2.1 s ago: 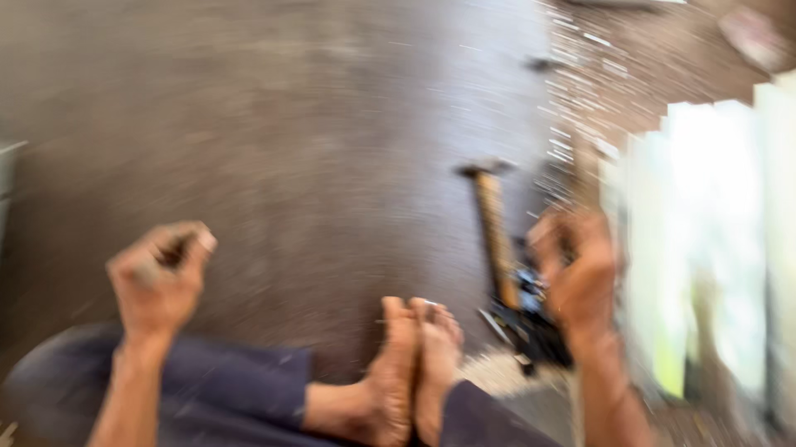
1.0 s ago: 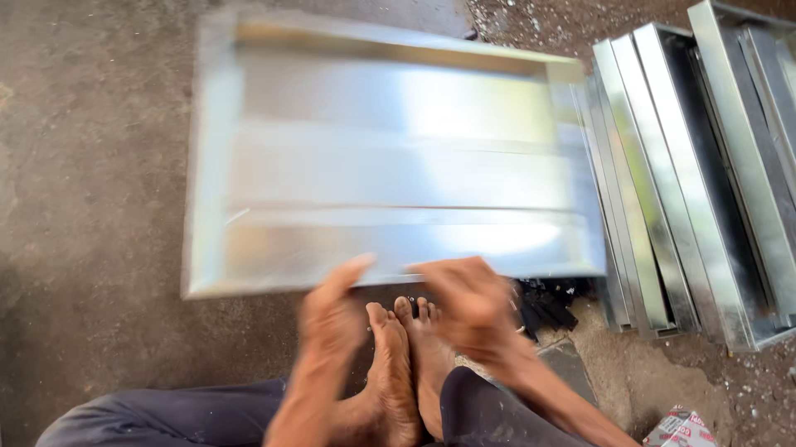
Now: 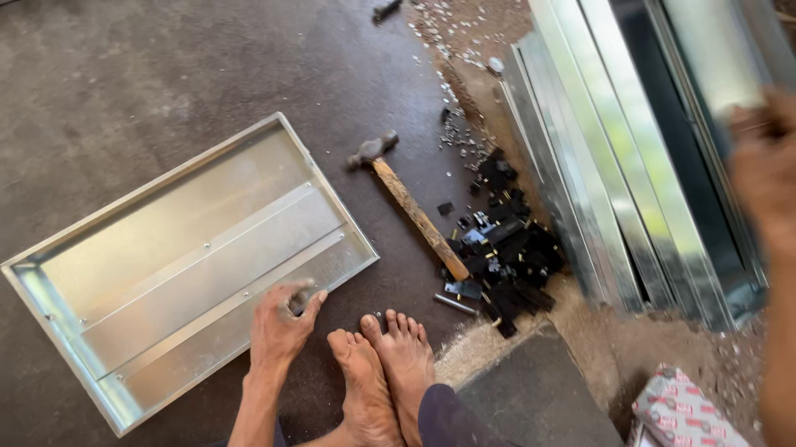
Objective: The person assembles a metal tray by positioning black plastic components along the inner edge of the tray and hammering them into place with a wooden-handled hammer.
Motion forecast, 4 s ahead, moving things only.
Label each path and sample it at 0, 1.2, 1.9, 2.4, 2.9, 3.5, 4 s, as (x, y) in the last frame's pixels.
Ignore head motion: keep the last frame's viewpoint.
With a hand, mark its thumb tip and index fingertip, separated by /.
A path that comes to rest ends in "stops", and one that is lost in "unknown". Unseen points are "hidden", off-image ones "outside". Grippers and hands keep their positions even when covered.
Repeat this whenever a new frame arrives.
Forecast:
black plastic latch with brass pin: hidden hidden hidden hidden hidden (253, 271) (220, 295)
shiny metal tray: (736, 81) (774, 168) (754, 118) (754, 118) hidden hidden hidden
left hand: (323, 295)/(310, 284) (314, 318)/(303, 310) (318, 318)/(301, 309) (316, 321)/(302, 314) (287, 325)/(266, 307) (274, 274)/(264, 259) (259, 311)/(250, 303)
right hand: (695, 127)/(711, 123) (655, 117)/(665, 107) (627, 150)/(680, 123) (619, 144)/(629, 137) (510, 194)/(512, 178) (401, 261)/(399, 248) (449, 154)/(454, 152)

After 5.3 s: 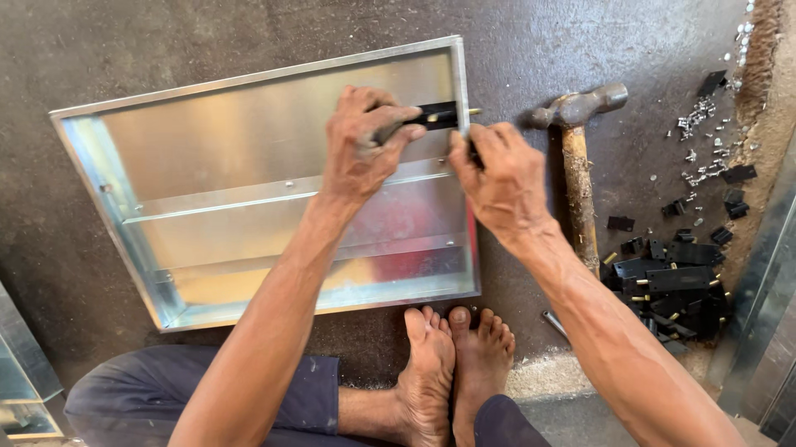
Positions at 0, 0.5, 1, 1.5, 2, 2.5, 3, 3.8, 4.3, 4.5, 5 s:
wooden-handled hammer: (580, 180) (563, 186) (526, 177) (501, 153) (678, 210) (602, 222) (546, 153) (567, 241) (581, 233) (576, 228) outside
black plastic latch with brass pin: (438, 115) (439, 126) (436, 130) (428, 129) (456, 114) stops
thin silver metal punch: (555, 324) (555, 324) (555, 324) (555, 324) (517, 220) (462, 68) (469, 75) (508, 234) stops
thick dark steel punch: hidden hidden hidden hidden hidden hidden hidden outside outside (442, 79) (468, 78)
left hand: (421, 129)/(415, 109) (433, 134)/(415, 123) (420, 136)/(414, 127) (419, 135)/(413, 127) (546, 352)/(547, 345) (464, 85)/(467, 73) (460, 91)/(473, 67) outside (519, 9)/outside (448, 90)/(457, 57) (459, 91)/(471, 65)
right hand: (457, 141)/(471, 139) (544, 247)/(594, 225) (531, 253)/(526, 260) (514, 226)/(521, 250) (675, 297)/(642, 318) (610, 302)/(592, 328) (572, 248)/(569, 253) (584, 288)/(567, 310) (590, 287)/(574, 318) (584, 292)/(570, 319) (687, 283)/(649, 275)

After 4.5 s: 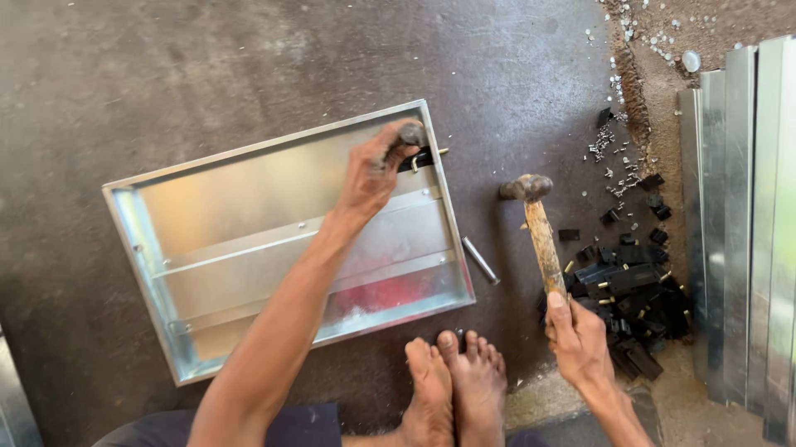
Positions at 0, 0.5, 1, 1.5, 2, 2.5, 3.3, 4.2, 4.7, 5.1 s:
shiny metal tray: (292, 243) (292, 243) (292, 243) (292, 243) (292, 243) (284, 271) (281, 273) (299, 251) (309, 251) (311, 248)
wooden-handled hammer: (544, 248) (755, 226) (662, 211) (572, 285) (576, 311) (576, 311) hidden (533, 253) (466, 236) (487, 234)
black plastic latch with brass pin: (420, 158) (420, 158) (420, 158) (415, 167) (415, 174) (408, 168) (418, 159) (422, 164) (435, 166) (431, 169)
thick dark steel punch: (408, 137) (430, 134) (436, 131) (511, 237) stops
left hand: (414, 144)/(417, 119) (423, 145)/(429, 125) (426, 140)/(428, 118) (430, 187)/(413, 153) (376, 290)/(362, 294) (355, 360)/(331, 355) (358, 346)/(333, 355) (385, 159)/(357, 125) (404, 170)/(370, 130) (407, 168)/(373, 131)
right hand: (556, 298)/(551, 327) (612, 262)/(591, 265) (572, 228)/(557, 247) (575, 324)/(581, 306) (572, 217)/(571, 217) (606, 176)/(607, 175) (487, 251)/(496, 222) (533, 330)/(539, 319) (482, 287)/(495, 308) (489, 288)/(499, 311)

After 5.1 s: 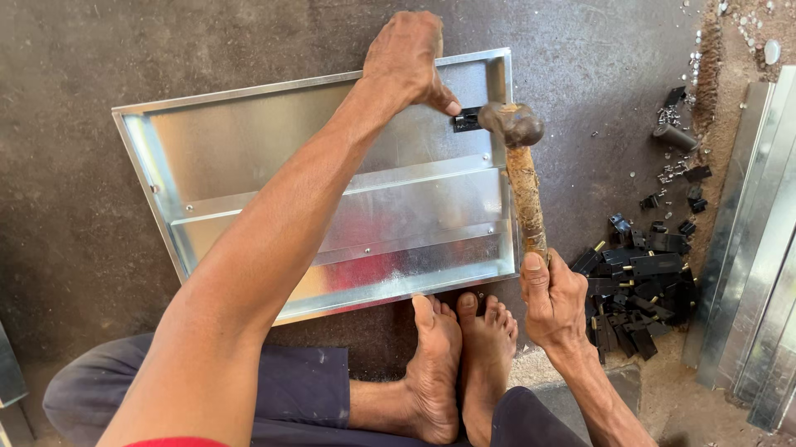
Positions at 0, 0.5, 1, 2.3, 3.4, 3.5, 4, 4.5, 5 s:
shiny metal tray: (333, 189) (331, 187) (332, 188) (348, 199) (510, 35) outside (247, 156) stops
wooden-handled hammer: (526, 199) (526, 189) (495, 198) (518, 223) hidden hidden (597, 247) stops
black plastic latch with brass pin: (469, 119) (467, 117) (479, 113) (481, 124) hidden hidden (138, 249) stops
black plastic latch with brass pin: hidden hidden hidden hidden hidden hidden hidden (527, 263) (504, 215)
left hand: (453, 113)/(421, 62) (450, 113)/(416, 67) (455, 113)/(426, 49) (451, 113)/(434, 29) (212, 114)/(169, 158) (299, 269)/(295, 261) (409, 255)/(395, 244) (510, 277)/(507, 263) (488, 226)/(504, 201)
right hand: (532, 257)/(531, 281) (535, 250)/(532, 279) (515, 255)/(512, 281) (535, 270)/(533, 299) (533, 228)/(529, 216) (524, 233)/(512, 231) (635, 292)/(637, 260) (589, 268)/(587, 250) (663, 195)/(667, 194)

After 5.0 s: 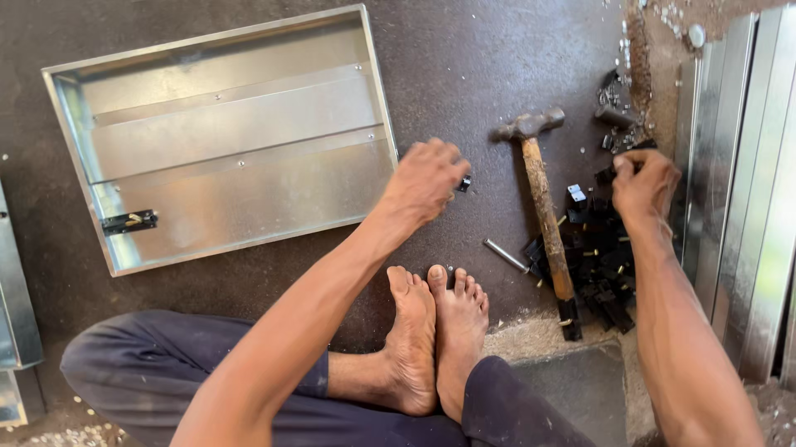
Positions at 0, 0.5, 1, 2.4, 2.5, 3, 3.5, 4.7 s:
shiny metal tray: (230, 140) (230, 140) (230, 140) (230, 140) (243, 138) (246, 131) stops
wooden-handled hammer: (545, 209) (545, 209) (545, 209) (545, 209) (545, 209) (545, 209) (536, 184) (573, 193)
black plastic latch with brass pin: (461, 183) (343, 171) (329, 195) (371, 148) (380, 148) (389, 138) (389, 145) (395, 149)
left hand: (448, 194)/(459, 169) (342, 152)/(343, 156) (327, 198)/(331, 179) (367, 162)/(364, 149) (370, 162)/(367, 148) (385, 157)/(382, 142) (394, 158)/(380, 147) (493, 236)/(500, 235)
right hand: (619, 160)/(624, 159) (630, 168)/(628, 167) (430, 189)/(430, 180) (406, 140)/(409, 132) (402, 156)/(414, 155) (424, 161)/(436, 156) (531, 228)/(533, 227) (570, 239)/(562, 265)

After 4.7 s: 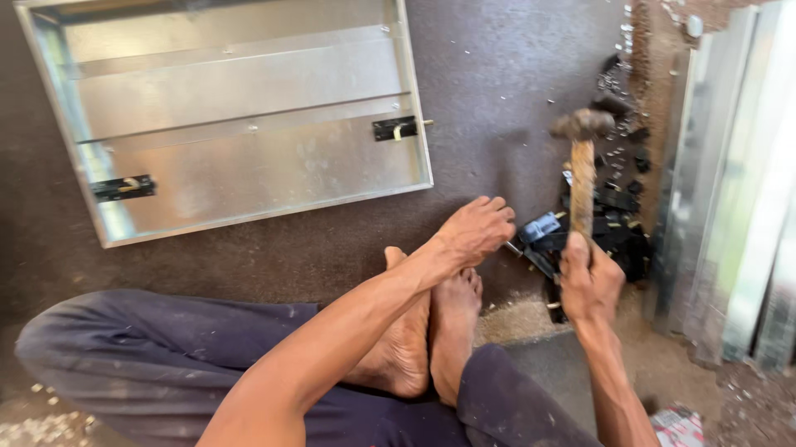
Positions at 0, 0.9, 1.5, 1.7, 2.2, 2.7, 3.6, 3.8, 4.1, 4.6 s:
wooden-handled hammer: (582, 189) (645, 172) (540, 199) (566, 229) (535, 242) (512, 230) (687, 220) (489, 210) (549, 233) (574, 248)
black plastic latch with brass pin: (396, 128) (396, 128) (396, 128) (396, 128) (396, 128) (396, 128) (396, 128) (396, 128) (420, 137) (431, 119)
thin silver metal punch: (512, 247) (414, 116) (389, 99) (488, 167) (545, 168) (588, 169) stops
thick dark steel punch: (612, 108) (612, 108) (612, 108) (612, 108) (613, 111) (409, 115) (420, 113) (400, 115) (490, 222) (490, 222)
left hand: (498, 228)/(504, 227) (405, 127)/(411, 106) (402, 108)/(406, 102) (487, 150)/(491, 141) (596, 112)/(615, 106) (408, 124)/(415, 98) (409, 126)/(413, 103) (411, 117)/(407, 106) (424, 149)/(414, 132) (415, 159)/(400, 135)
right hand: (577, 235)/(565, 259) (562, 243)/(541, 232) (545, 245)/(539, 257) (565, 275)/(562, 299) (533, 284)/(524, 308) (522, 275)/(514, 294) (549, 237)/(534, 219) (502, 246)/(507, 245) (580, 263)/(582, 260) (637, 110)/(638, 113)

